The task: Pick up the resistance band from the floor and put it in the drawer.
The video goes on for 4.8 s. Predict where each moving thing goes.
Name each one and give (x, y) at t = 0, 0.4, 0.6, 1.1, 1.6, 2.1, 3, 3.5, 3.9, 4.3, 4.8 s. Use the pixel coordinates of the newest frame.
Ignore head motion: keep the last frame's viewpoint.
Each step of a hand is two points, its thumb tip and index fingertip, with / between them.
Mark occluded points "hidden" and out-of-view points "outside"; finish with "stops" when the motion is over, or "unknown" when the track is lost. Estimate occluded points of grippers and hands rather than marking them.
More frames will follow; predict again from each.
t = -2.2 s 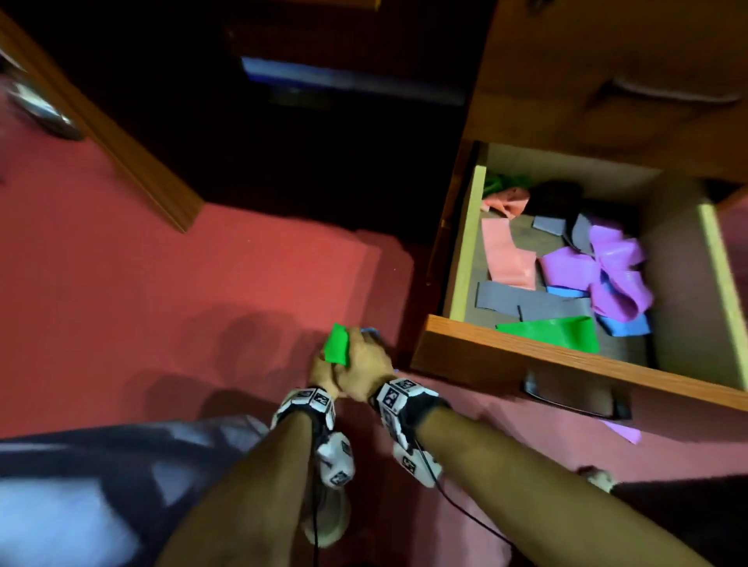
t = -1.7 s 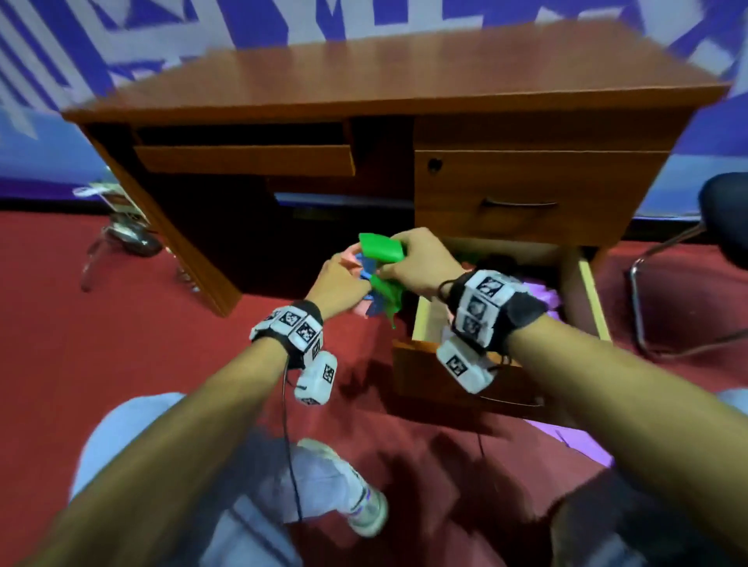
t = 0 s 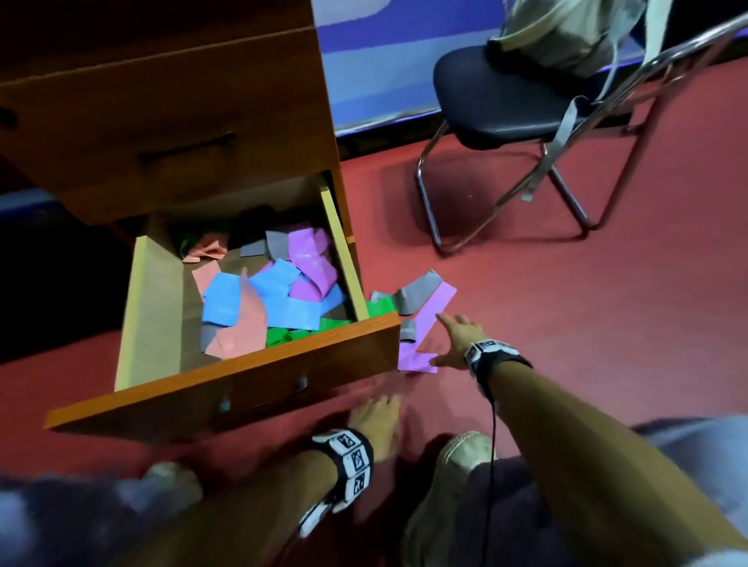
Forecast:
green resistance band: (381, 307) (381, 307) (381, 307) (391, 303) (400, 305) (399, 327) (379, 213) (189, 209) (205, 203) (180, 275) (180, 275)
purple resistance band: (417, 358) (417, 358) (417, 358) (403, 358) (409, 365) (419, 366) (347, 300) (81, 234) (94, 167) (152, 274) (198, 303)
gray resistance band: (407, 331) (407, 331) (407, 331) (407, 331) (388, 323) (401, 332) (328, 466) (54, 398) outside outside outside
dark gray resistance band: (417, 292) (417, 292) (417, 292) (422, 286) (434, 299) (414, 316) (364, 262) (195, 263) (197, 239) (204, 232) (230, 309)
right hand: (432, 362)/(440, 312) (393, 333)/(400, 294) (388, 325)/(385, 292) (420, 308)/(424, 303) (414, 322)/(426, 326) (411, 322)/(412, 324) (402, 203)/(410, 205) (221, 206)/(230, 202) (233, 207)/(237, 202) (225, 231)/(241, 192) (276, 262)/(283, 234)

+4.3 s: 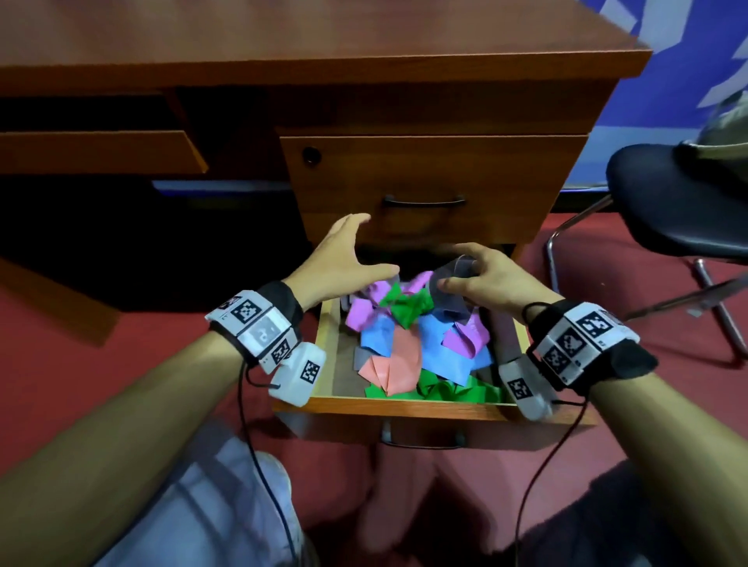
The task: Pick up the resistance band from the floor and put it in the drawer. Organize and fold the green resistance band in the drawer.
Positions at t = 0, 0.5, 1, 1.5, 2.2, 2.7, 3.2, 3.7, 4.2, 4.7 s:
purple resistance band: (372, 303) (392, 336) (376, 332) (390, 338) stops
gray resistance band: (372, 278) (376, 292) (380, 303) stops
dark gray resistance band: (451, 290) (468, 370) stops
salmon pink resistance band: hidden hidden hidden (370, 278) (392, 282) (395, 296) (399, 286) (386, 280) (408, 282) (399, 300)
left hand: (396, 267)/(369, 216) (369, 298)/(360, 279) (352, 290)/(344, 279) (336, 285)/(322, 281) (376, 280)/(363, 273) (393, 282)/(382, 253) (372, 272)/(376, 277) (339, 289)/(346, 294) (402, 278)/(387, 274) (377, 290)/(361, 307)
right hand: (438, 283)/(450, 249) (478, 323)/(479, 296) (386, 305)/(397, 285) (379, 290)/(382, 280) (396, 311)/(404, 299) (397, 320)/(398, 308) (414, 302)/(406, 297) (410, 279)/(399, 265) (423, 294)/(418, 272) (420, 308)/(417, 297)

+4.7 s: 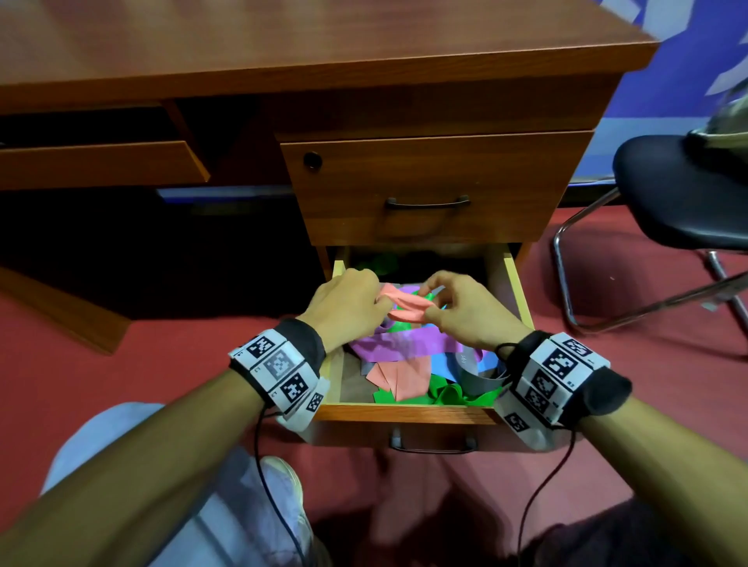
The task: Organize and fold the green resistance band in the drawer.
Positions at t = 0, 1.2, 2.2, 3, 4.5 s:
salmon pink resistance band: (406, 304) (441, 284) (461, 356) stops
crumpled green resistance band: (383, 262) (383, 262) hidden (427, 278) (438, 273)
left hand: (383, 295)/(367, 313) (384, 322)/(372, 352) (377, 282)/(378, 280) (402, 290)/(402, 274) (431, 270)/(427, 281)
right hand: (427, 312)/(423, 300) (462, 249)/(458, 252) (440, 306)/(447, 295) (446, 292)/(450, 274) (436, 286)/(445, 262)

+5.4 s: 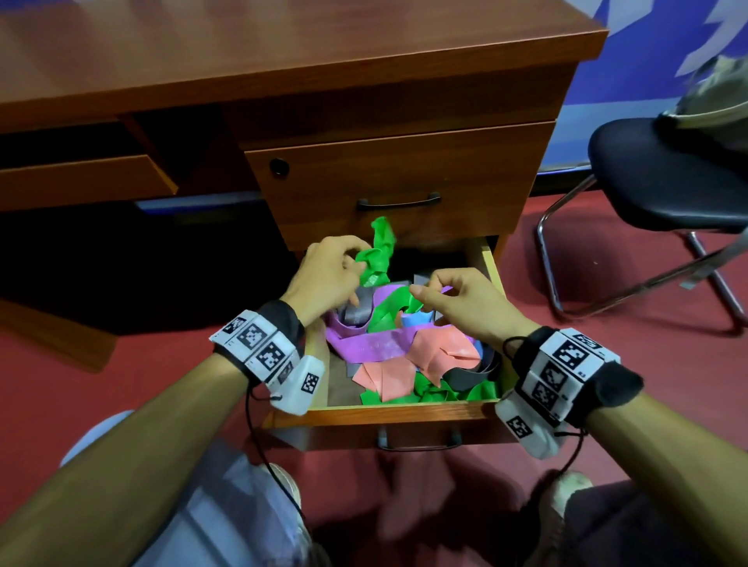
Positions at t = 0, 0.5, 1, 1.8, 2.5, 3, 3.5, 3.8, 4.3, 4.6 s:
crumpled green resistance band: (376, 254) (406, 307) (405, 307) (403, 310) (406, 280) (408, 270) (420, 278) (416, 268) (439, 276) (404, 282)
left hand: (361, 264)/(374, 259) (390, 298)/(397, 291) (387, 301)/(387, 299) (401, 299)/(381, 315) (393, 270)/(387, 284) (402, 268)/(392, 286) (406, 294)/(407, 285) (405, 293)/(416, 276) (408, 285)/(416, 279) (390, 271)/(386, 267)
right hand: (413, 288)/(437, 307) (400, 308)/(421, 311) (419, 307)/(433, 313) (411, 305)/(424, 314) (419, 270)/(418, 266) (413, 283)/(427, 266) (410, 305)/(431, 281) (402, 300)/(411, 265) (455, 264)/(456, 272) (429, 254)/(440, 250)

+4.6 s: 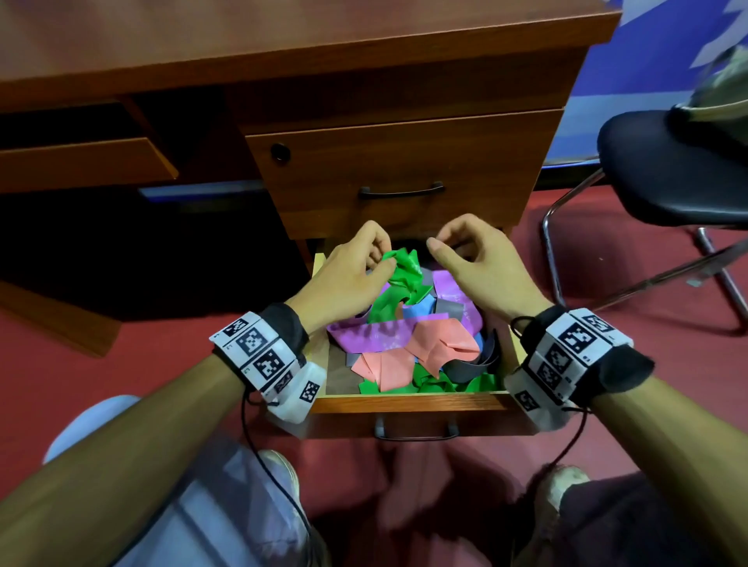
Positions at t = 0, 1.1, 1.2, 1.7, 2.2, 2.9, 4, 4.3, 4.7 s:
crumpled green resistance band: (404, 271) (408, 282) (411, 283) (407, 286) (397, 295) (370, 271) (395, 295) (396, 299) (398, 271)
left hand: (391, 260)/(386, 255) (409, 274)/(405, 277) (405, 275)/(400, 279) (399, 271)/(396, 276) (397, 270)/(393, 278) (362, 249)/(364, 256) (390, 271)/(392, 282) (401, 276)/(396, 286) (361, 257)/(369, 255)
right hand: (430, 244)/(442, 240) (395, 301)/(413, 284) (402, 297)/(419, 282) (425, 270)/(423, 271) (411, 283)/(417, 277) (444, 247)/(446, 253) (422, 285)/(415, 281) (412, 300)/(418, 290) (442, 269)/(444, 283)

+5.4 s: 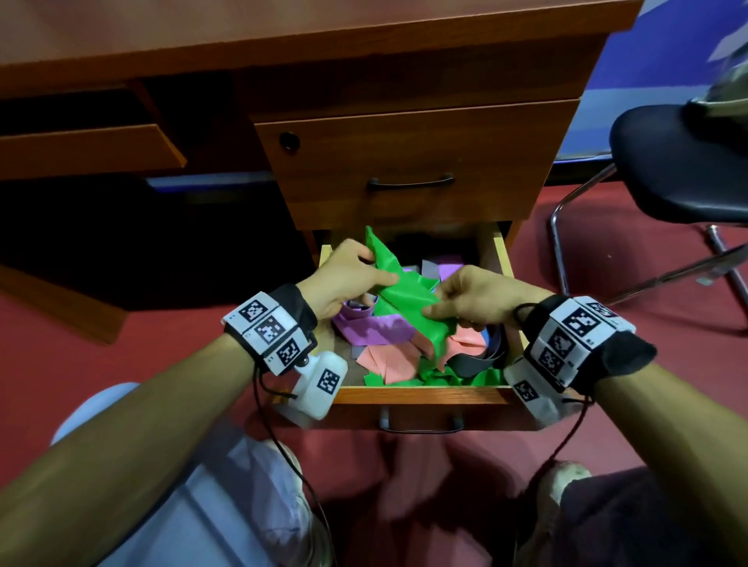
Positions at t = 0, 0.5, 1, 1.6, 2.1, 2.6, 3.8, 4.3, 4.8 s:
green resistance band: (393, 298) (393, 298) (393, 298) (393, 298) (393, 298) (393, 298) (363, 256) (357, 293) (365, 297)
crumpled green resistance band: (409, 298) (415, 275) (418, 275) (418, 275) (418, 275) (418, 275) (404, 296) (424, 300) (420, 295)
green resistance band: (470, 379) (470, 379) (457, 372) (454, 379) (450, 364) (422, 283) (421, 293) (454, 287) (416, 267)
left hand: (394, 278)/(379, 264) (382, 263)/(368, 231) (380, 287)/(375, 297) (387, 352)/(386, 366) (380, 398)/(381, 412) (386, 352)/(383, 363) (350, 195)/(354, 197) (359, 241)/(361, 244) (373, 240)/(371, 241)
right hand: (423, 312)/(445, 317) (439, 325)/(429, 321) (448, 365)/(440, 369) (455, 383)/(447, 371) (424, 355)/(439, 342) (416, 276)/(418, 253) (419, 311)/(417, 289) (398, 311)/(415, 316) (421, 256)/(421, 249)

